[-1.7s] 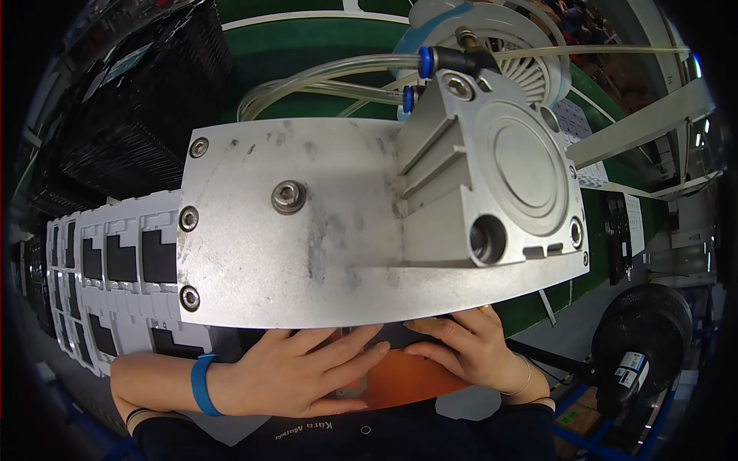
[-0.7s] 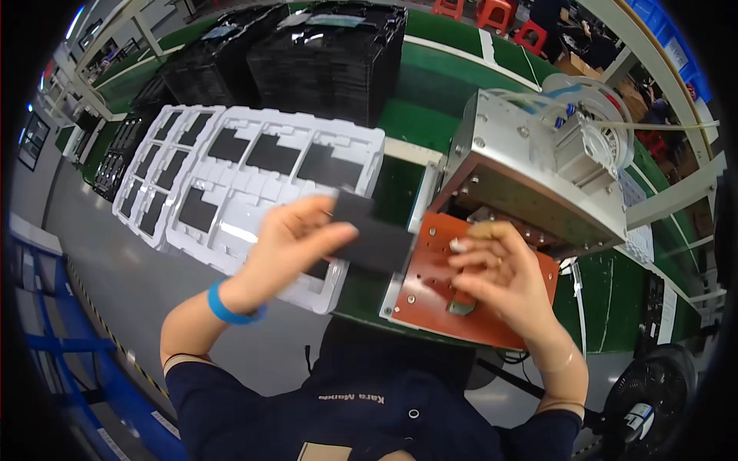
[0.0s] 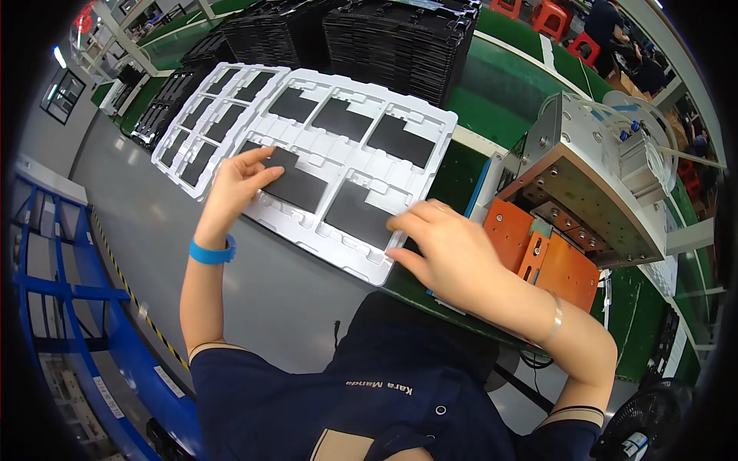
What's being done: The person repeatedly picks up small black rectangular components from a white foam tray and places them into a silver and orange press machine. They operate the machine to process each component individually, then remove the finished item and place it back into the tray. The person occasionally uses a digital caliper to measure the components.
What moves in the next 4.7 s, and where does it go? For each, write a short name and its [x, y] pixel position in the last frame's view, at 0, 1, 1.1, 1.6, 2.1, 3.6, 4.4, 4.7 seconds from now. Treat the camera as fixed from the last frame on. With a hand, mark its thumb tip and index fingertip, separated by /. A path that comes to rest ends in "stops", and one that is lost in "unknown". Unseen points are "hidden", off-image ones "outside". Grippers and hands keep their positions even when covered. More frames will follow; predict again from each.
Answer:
black L-shaped flat component: [360, 217] [474, 254] [532, 289] [545, 293] [534, 294] [540, 285] [552, 278] [553, 284]
black L-shaped flat component: [247, 151] [247, 172] [274, 168] [412, 126] [378, 166] stops
left hand: [278, 171]/[271, 149] [273, 136]/[256, 147] [299, 128]/[277, 143] [464, 212]/[456, 196] [475, 356]/[518, 314] [492, 338]/[522, 294] [499, 318]/[539, 283] [534, 285]/[544, 251]
right hand: [395, 258]/[404, 234] [498, 270]/[519, 248] [547, 301]/[564, 286] [547, 287]/[554, 272] [540, 287]/[544, 264] [536, 308]/[552, 285] [545, 308]/[559, 288] [551, 309]/[572, 296]

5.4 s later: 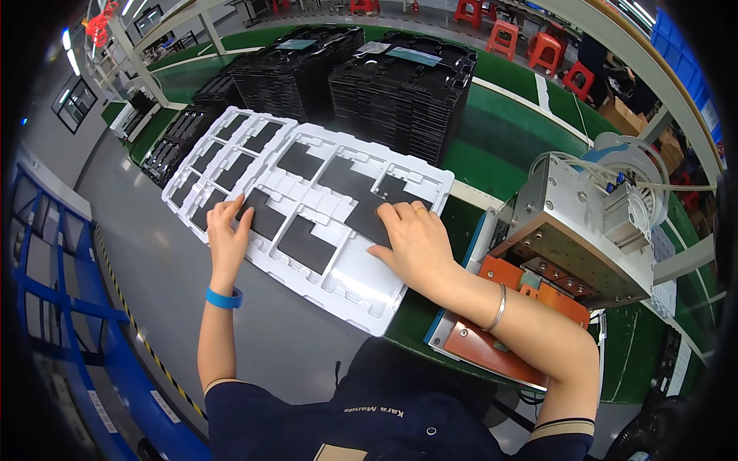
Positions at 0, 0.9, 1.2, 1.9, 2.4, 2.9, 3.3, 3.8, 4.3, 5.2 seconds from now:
black L-shaped flat component: [371, 217] [547, 339] [532, 338] [527, 330] [538, 319] [537, 317] [533, 327] [531, 330] [543, 319] [519, 320]
left hand: [250, 213]/[242, 196] [384, 260]/[400, 233] [476, 389]/[514, 357] [473, 393]/[512, 359] [483, 383]/[519, 338] [488, 378]/[517, 339] [483, 380]/[517, 341] [481, 380]/[512, 343] [493, 369]/[522, 337] [516, 337]/[515, 327]
right hand: [377, 249]/[384, 218] [541, 368]/[556, 345] [532, 336]/[538, 317] [530, 331]/[533, 309] [528, 350]/[542, 327] [529, 348]/[543, 325] [526, 352]/[540, 329] [525, 351]/[541, 329] [532, 348]/[545, 329] [593, 357]/[606, 343]

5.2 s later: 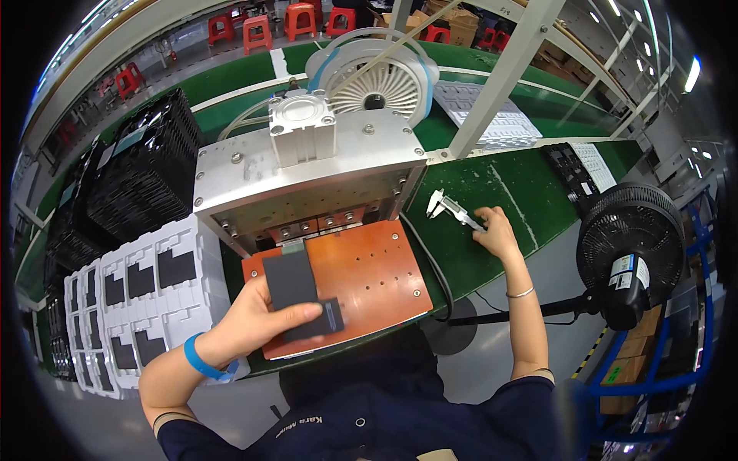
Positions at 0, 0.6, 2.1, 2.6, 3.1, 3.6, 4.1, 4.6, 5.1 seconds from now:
black L-shaped flat component: [150, 346] [150, 346] [150, 346] [150, 346] [150, 346] [150, 346] [150, 346] [145, 351] [104, 372]
black L-shaped flat component: [123, 354] [123, 354] [123, 354] [123, 354] [123, 354] [123, 354] [123, 354] [108, 359] [101, 413]
black L-shaped flat component: [300, 295] [305, 294] [297, 293] [301, 283] [212, 333] [219, 331] [208, 329] [201, 334] [115, 325]
white six-slot tray: [155, 309] [155, 309] [155, 309] [155, 309] [155, 309] [155, 309] [168, 304] [153, 306] [92, 341]
digital caliper: [464, 217] [475, 231] [380, 284] [394, 284] [492, 213] [479, 215] [462, 226] stops
left hand: [314, 309]/[318, 296] [314, 299]/[318, 292] [308, 297]/[316, 290] [304, 291]/[311, 281] [179, 363]/[175, 336] [183, 362]/[173, 333] [108, 321]/[110, 328] [94, 298]/[100, 301] [74, 388]/[79, 379]
right hand: [476, 232]/[478, 211] [477, 260]/[484, 230] [397, 301]/[399, 264] [410, 299]/[420, 264] [492, 224]/[499, 208] [477, 220]/[485, 208] [414, 299]/[416, 280] [365, 326]/[361, 309] [359, 324]/[355, 308]

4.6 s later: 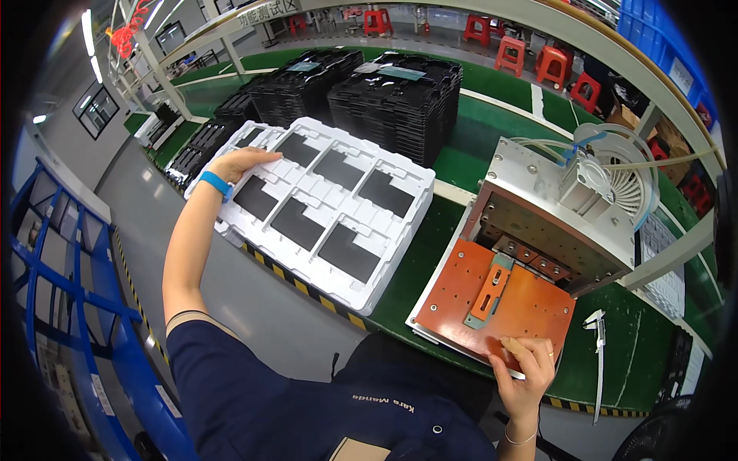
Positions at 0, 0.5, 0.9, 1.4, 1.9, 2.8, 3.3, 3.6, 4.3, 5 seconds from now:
black L-shaped flat component: [297, 224] [233, 202] [244, 168] stops
black L-shaped flat component: [256, 198] [193, 219] [218, 200] stops
black L-shaped flat component: [348, 254] [281, 184] [270, 139] stops
white six-slot tray: [325, 201] [238, 175] [235, 164] stops
black L-shaped flat component: hidden [388, 195] [388, 195] [388, 195] [388, 195] [493, 291] [510, 323] [501, 326] [505, 330] [513, 307]
black L-shaped flat component: hidden hidden [304, 164] [304, 164] [304, 164] [344, 206] [337, 200] stops
left hand: [280, 151]/[280, 158] [181, 184]/[193, 184] [195, 191]/[201, 194] [211, 195]/[199, 192] [292, 161]/[291, 155] [369, 183]/[356, 186] [455, 371]/[496, 332] [447, 374]/[490, 339] [444, 374]/[487, 339] [461, 356]/[493, 321]
right hand: [491, 357]/[506, 342] [489, 352]/[502, 339] [492, 353]/[504, 340] [495, 350]/[507, 338] [422, 235]/[424, 218] [498, 306]/[511, 281] [514, 319]/[520, 305] [513, 322]/[513, 299] [503, 353]/[522, 323] [510, 333]/[524, 311]

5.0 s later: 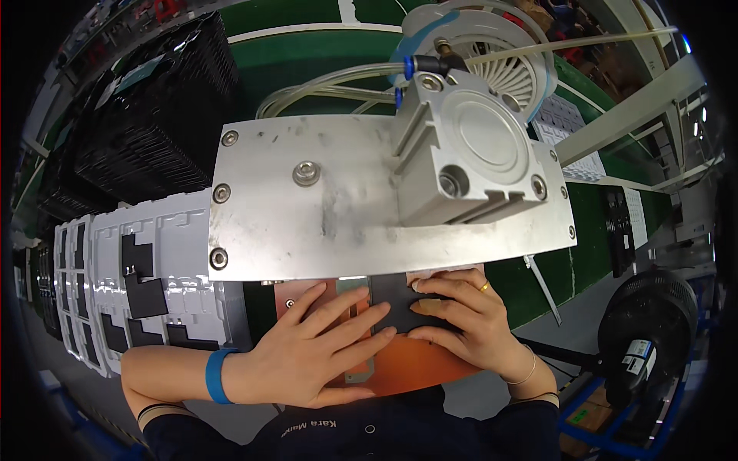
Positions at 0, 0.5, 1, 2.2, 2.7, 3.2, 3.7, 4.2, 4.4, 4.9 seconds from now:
black L-shaped flat component: [401, 304] [406, 319] [401, 308] [398, 367] [395, 368] [390, 396] [149, 349] [102, 245] [113, 241] [109, 252]
left hand: [371, 395]/[384, 337] [371, 395]/[386, 337] [369, 389]/[385, 338] [389, 363]/[391, 353] unknown
right hand: [413, 337]/[418, 309] [412, 341]/[422, 313] [415, 337]/[421, 318] [430, 307]/[421, 310] [404, 319]/[396, 318] [458, 252]/[462, 245] [465, 264]/[467, 254] [459, 273]/[457, 257] [461, 270]/[460, 256] [468, 269]/[471, 250]

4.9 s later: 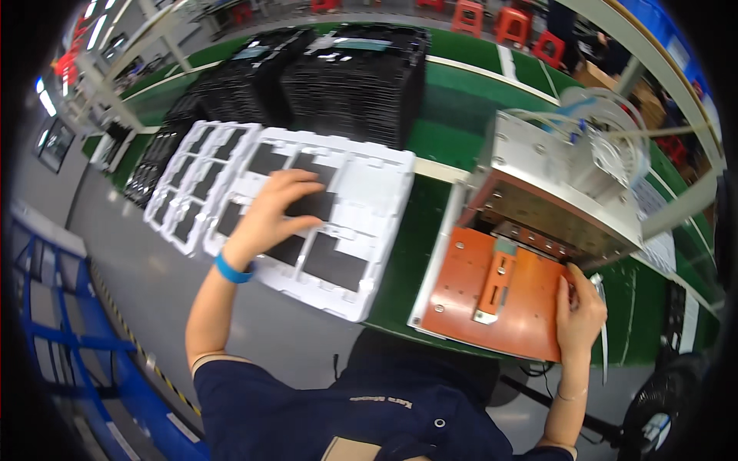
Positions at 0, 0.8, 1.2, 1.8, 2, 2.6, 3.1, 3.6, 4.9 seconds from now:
black L-shaped flat component: [308, 205] [365, 219] [513, 279] [520, 301] [521, 308] [519, 301] [516, 300] [522, 302] [522, 305]
left hand: [312, 221]/[317, 186] [358, 248]/[382, 208] [524, 325]/[546, 295] [282, 163]/[282, 146] [276, 163]/[279, 150] [286, 158]/[293, 137] [285, 164]/[291, 139] [273, 149]/[279, 123] [466, 360]/[495, 313]
right hand: [566, 280]/[572, 266] [568, 298]/[574, 291] [539, 326]/[564, 300] [504, 315]/[518, 288] [504, 338]/[522, 304] [516, 313]/[522, 288] [519, 300]/[516, 278] [512, 336]/[531, 304] [514, 321]/[528, 294]

